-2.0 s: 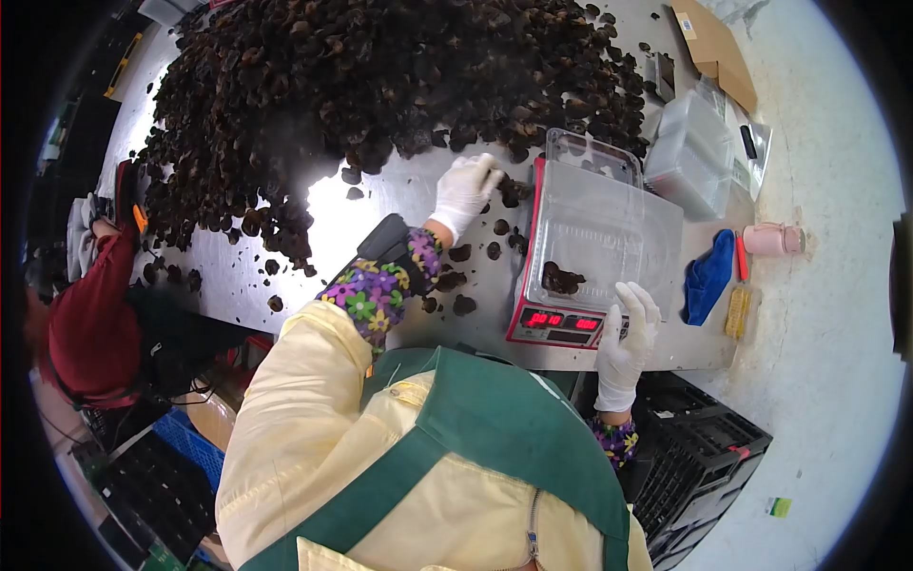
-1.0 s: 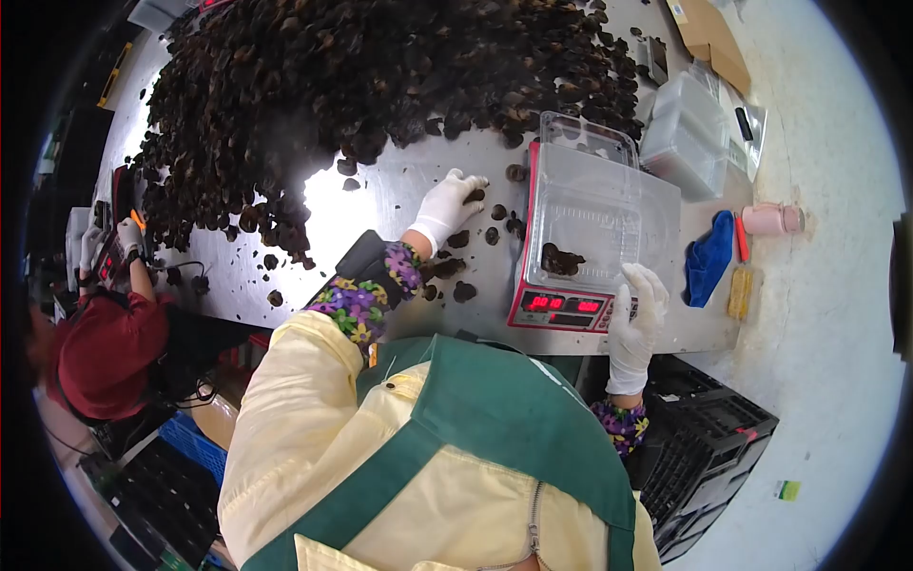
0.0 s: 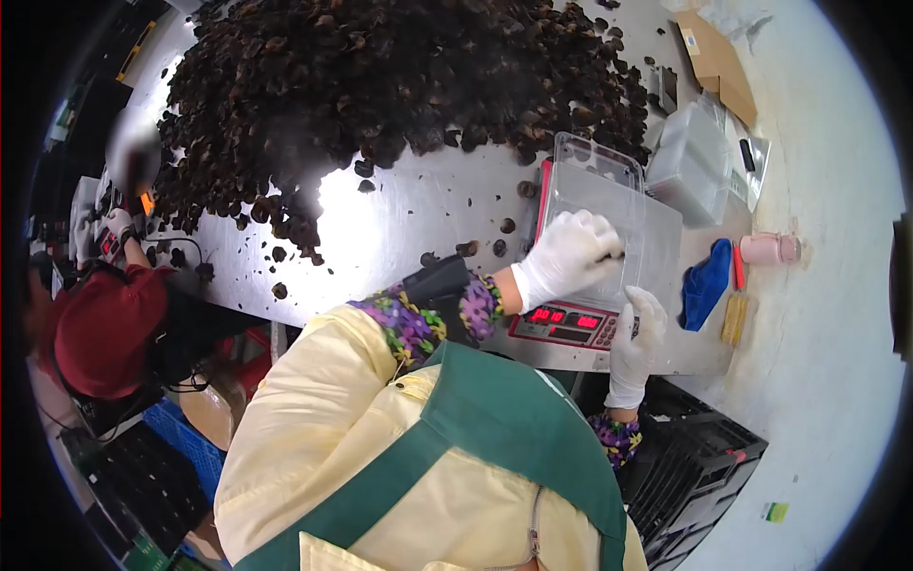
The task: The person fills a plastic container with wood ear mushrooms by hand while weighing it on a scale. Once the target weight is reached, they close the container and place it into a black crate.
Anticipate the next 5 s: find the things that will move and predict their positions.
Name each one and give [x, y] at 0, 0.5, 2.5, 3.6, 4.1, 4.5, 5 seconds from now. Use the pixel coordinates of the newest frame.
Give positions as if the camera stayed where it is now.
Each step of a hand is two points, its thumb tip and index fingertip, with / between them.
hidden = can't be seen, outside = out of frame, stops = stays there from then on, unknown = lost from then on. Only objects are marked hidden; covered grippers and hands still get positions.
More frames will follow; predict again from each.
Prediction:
handful of wood ear mushrooms: [611, 257] [582, 246] stops
left hand: [609, 266]/[611, 251] [512, 223]/[511, 180] [507, 284]/[511, 254] [430, 145]/[427, 135] [404, 126]/[390, 117] [392, 161]/[389, 150] [285, 355]/[266, 351]
right hand: [628, 311]/[631, 290] [633, 315]/[636, 300] [615, 250]/[614, 237] [623, 283]/[623, 265] [625, 280]/[622, 263] [624, 278]/[624, 262] [605, 255]/[599, 239]

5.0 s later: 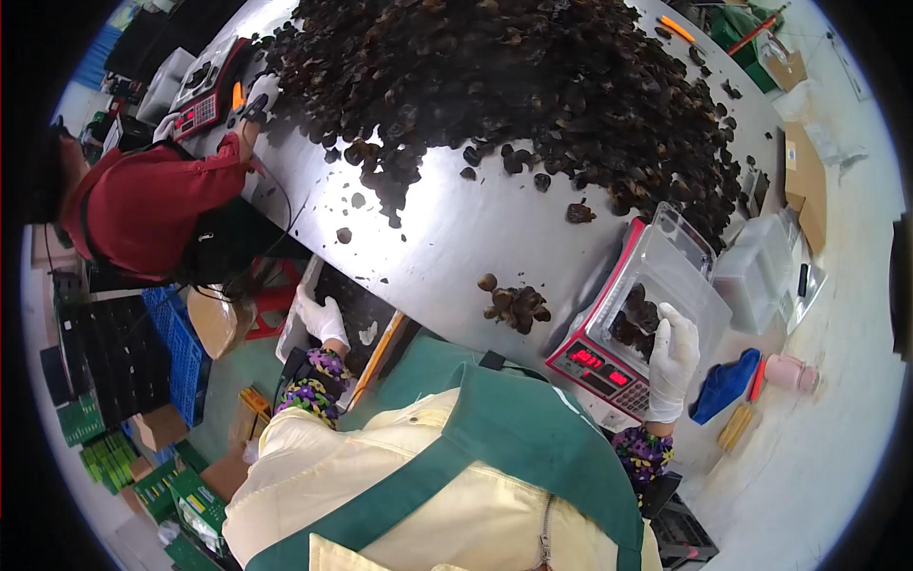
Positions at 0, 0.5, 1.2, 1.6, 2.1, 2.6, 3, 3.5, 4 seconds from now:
left hand: [321, 297]/[304, 286] [482, 144]/[475, 123] [506, 233]/[512, 214] [499, 186]/[495, 182] [510, 177]/[511, 172] [546, 220]/[550, 204] [466, 209]/[470, 199] [363, 266]/[359, 251] [529, 298]/[536, 266]
right hand: [665, 324]/[667, 308] [678, 346]/[680, 331] [673, 357]/[678, 341] [668, 346]/[673, 329] [670, 355]/[675, 339] unknown

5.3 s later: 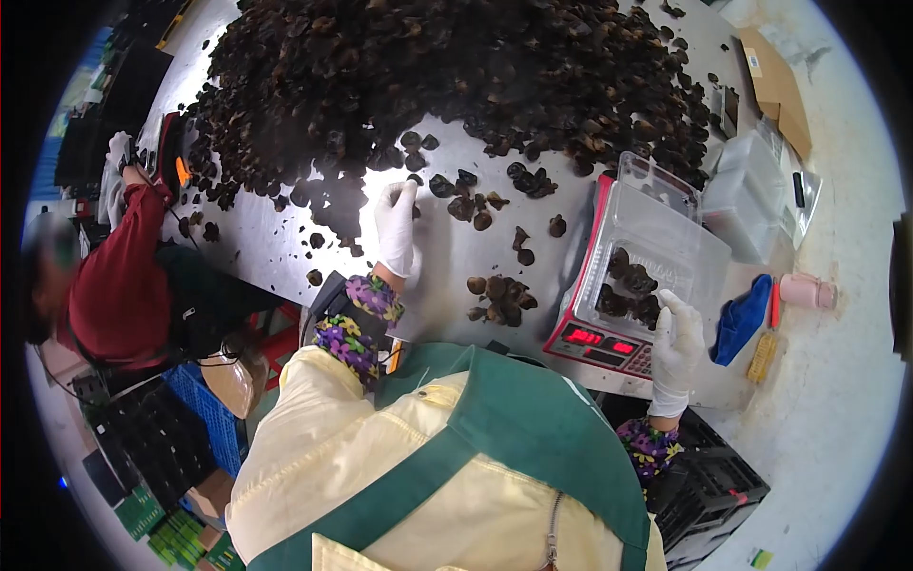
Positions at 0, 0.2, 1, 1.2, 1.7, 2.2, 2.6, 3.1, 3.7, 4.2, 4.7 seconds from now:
handful of wood ear mushrooms: [449, 186] [440, 186] [467, 173] [487, 171] [641, 283] hidden hidden hidden hidden hidden hidden
small clump of wood ear mushrooms: [532, 180] [532, 180] [532, 180] [532, 180] [532, 180] [555, 185] [626, 256] hidden hidden hidden hidden
handful of wood ear mushrooms: hidden hidden hidden hidden [457, 188] [457, 188] [457, 188] [475, 197] [480, 186] [507, 218] [549, 218]
left hand: [414, 185]/[418, 185] [438, 190]/[433, 174] [473, 178]/[468, 169] [500, 170]/[498, 167] [617, 217]/[614, 192] [567, 182]/[562, 178] [621, 248]/[625, 217] [485, 194]/[483, 182] [493, 187]/[487, 180] [507, 218]/[501, 209] [558, 224]/[547, 209]
right hand: [666, 312]/[667, 295] [664, 312]/[664, 292] [663, 315]/[665, 296] [681, 327]/[688, 308] [690, 334]/[698, 318] [673, 311]/[701, 289] [680, 322]/[705, 298] [693, 312]/[709, 289] [691, 325]/[704, 303] [689, 329]/[701, 307] [686, 333]/[698, 313]

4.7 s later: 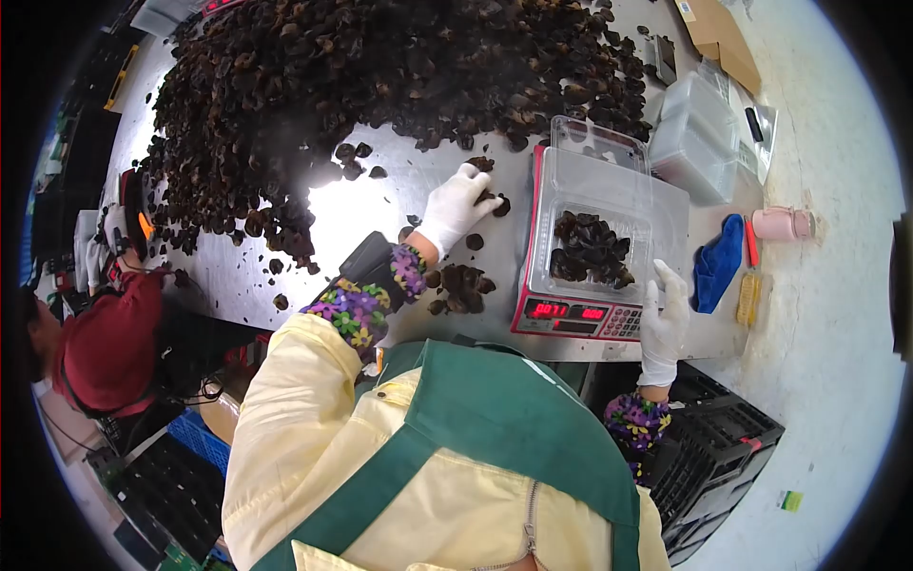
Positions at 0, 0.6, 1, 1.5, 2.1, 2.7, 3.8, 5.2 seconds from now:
handful of wood ear mushrooms: [486, 198] [606, 247] hidden hidden hidden hidden hidden hidden
wood ear mushroom piece: [481, 164] [481, 164] [481, 164] [494, 218] [497, 192] hidden hidden hidden
left hand: [499, 203]/[485, 190] [605, 243]/[599, 233] [565, 197]/[568, 188] [503, 218]/[501, 204] [512, 195]/[506, 189] [440, 227]/[424, 197] [397, 195]/[387, 196] [345, 200]/[329, 184]

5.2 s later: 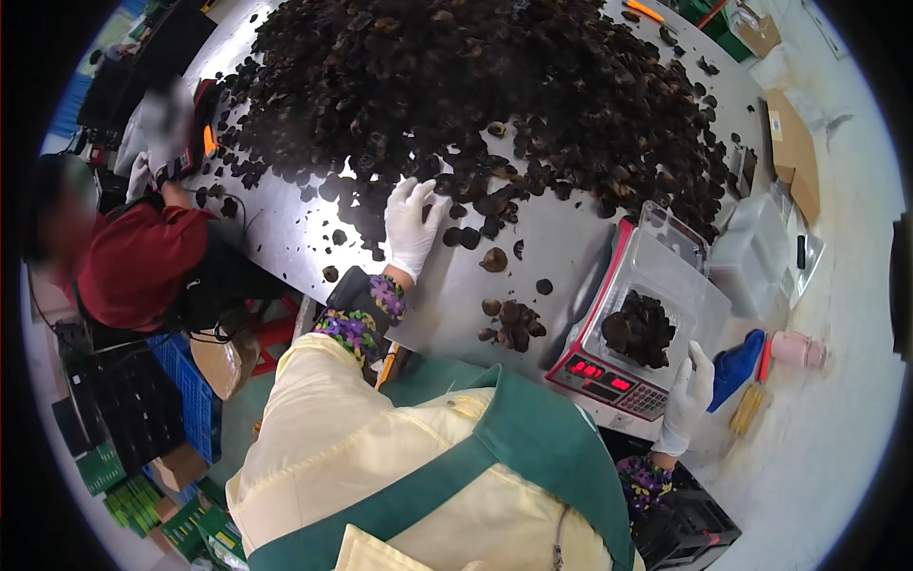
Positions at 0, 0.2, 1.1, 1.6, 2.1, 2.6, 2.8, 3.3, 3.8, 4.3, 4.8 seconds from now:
handful of wood ear mushrooms: hidden hidden hidden hidden [464, 234] [464, 234] [464, 234] [459, 239] [485, 239] [467, 245] [487, 258]
left hand: [439, 204]/[430, 182] [480, 186]/[477, 156] [490, 194]/[480, 177] [671, 346]/[686, 323] [610, 327]/[619, 314] [519, 276]/[514, 246] [455, 235]/[431, 202] [456, 253]/[446, 227] [505, 257]/[503, 230] [472, 248]/[456, 208] [501, 267]/[502, 245]
right hand: [690, 363]/[695, 345] [687, 365]/[693, 347] [688, 388]/[696, 372] [680, 388]/[691, 373] [660, 376]/[675, 358] [679, 390]/[686, 374] stops

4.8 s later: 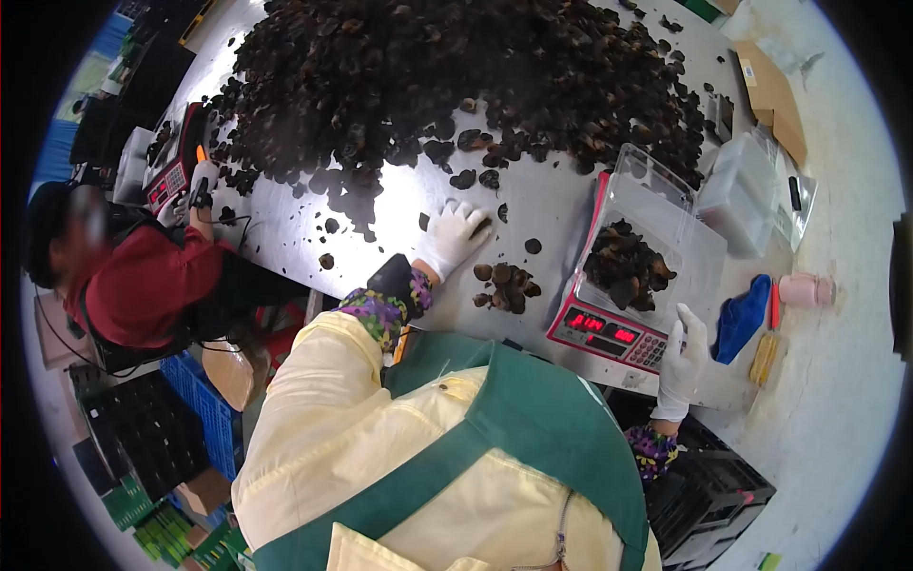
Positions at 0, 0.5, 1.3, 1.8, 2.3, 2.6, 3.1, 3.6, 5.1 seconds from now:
handful of wood ear mushrooms: [472, 226] [453, 240] [649, 268] [634, 253] hidden hidden hidden hidden hidden
few wood ear mushroom pieces: hidden hidden hidden [619, 226] [633, 245] [642, 235] [592, 204] [535, 248] [522, 257]
left hand: [487, 233]/[485, 210] [468, 247]/[461, 226] [655, 289]/[670, 251] [585, 232]/[584, 198] [644, 267]/[649, 251] [665, 236]/[663, 239] [591, 163]/[611, 171] [551, 213]/[561, 211] [532, 248]/[541, 226]
right hand: [680, 325]/[683, 306] [684, 327]/[690, 308] [693, 351]/[700, 336] [690, 320]/[697, 304] [677, 306]/[687, 287] [685, 314]/[694, 297] [686, 306]/[693, 289] [622, 310]/[626, 293] [721, 238]/[699, 228]

